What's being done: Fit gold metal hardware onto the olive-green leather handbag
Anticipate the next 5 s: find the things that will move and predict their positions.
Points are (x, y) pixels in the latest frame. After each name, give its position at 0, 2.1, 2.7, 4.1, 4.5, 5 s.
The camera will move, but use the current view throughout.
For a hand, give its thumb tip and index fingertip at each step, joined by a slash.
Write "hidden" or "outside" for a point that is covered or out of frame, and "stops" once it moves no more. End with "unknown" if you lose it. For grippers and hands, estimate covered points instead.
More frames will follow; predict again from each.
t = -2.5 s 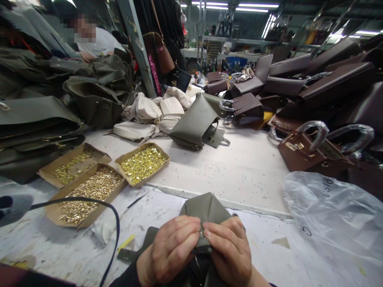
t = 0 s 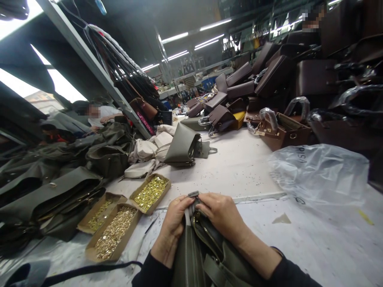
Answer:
olive-green leather handbag: (209, 255) (206, 268) (182, 263) (196, 253) (196, 256) (196, 258)
screwdriver with white-wrapped handle: hidden (166, 219) (167, 227) (175, 224) (174, 226) (174, 229)
left hand: (197, 199)/(196, 198) (188, 199)/(190, 202) (156, 225)/(154, 221) (159, 216)/(159, 211) (159, 217)/(159, 213) (157, 219)/(156, 214)
right hand: (199, 206)/(198, 204) (160, 226)/(165, 202) (187, 239)/(163, 225) (194, 237)/(175, 224) (192, 241)/(174, 228) (193, 242)/(174, 231)

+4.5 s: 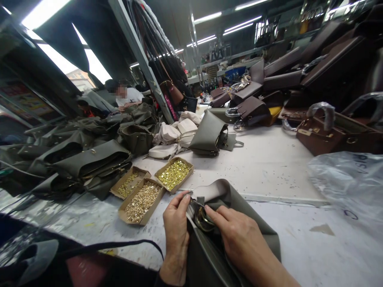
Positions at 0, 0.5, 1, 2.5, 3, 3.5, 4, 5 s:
screwdriver with white-wrapped handle: (205, 206) (205, 209) (206, 208) (205, 204) (209, 203) stops
left hand: (190, 195)/(187, 192) (189, 197)/(185, 192) (189, 197)/(186, 192) (192, 195)/(189, 190) (195, 194)/(189, 189) (200, 193)/(192, 186) stops
right hand: (223, 224)/(204, 208) (225, 225)/(204, 211) (221, 219)/(204, 212) (218, 219)/(203, 204) (216, 212)/(203, 200) (218, 210)/(206, 199) (219, 209)/(207, 201) (223, 212)/(208, 203)

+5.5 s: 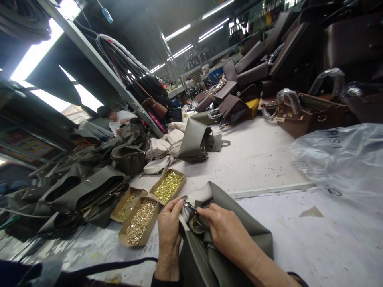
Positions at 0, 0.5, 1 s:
olive-green leather handbag: (221, 241) (220, 240) (209, 228)
screwdriver with white-wrapped handle: (197, 210) (196, 212) (187, 182)
left hand: (185, 200)/(182, 198) (186, 205)/(183, 197) (185, 220)/(189, 211)
right hand: (211, 218)/(195, 211) (210, 220)/(195, 215) (191, 192)/(184, 180)

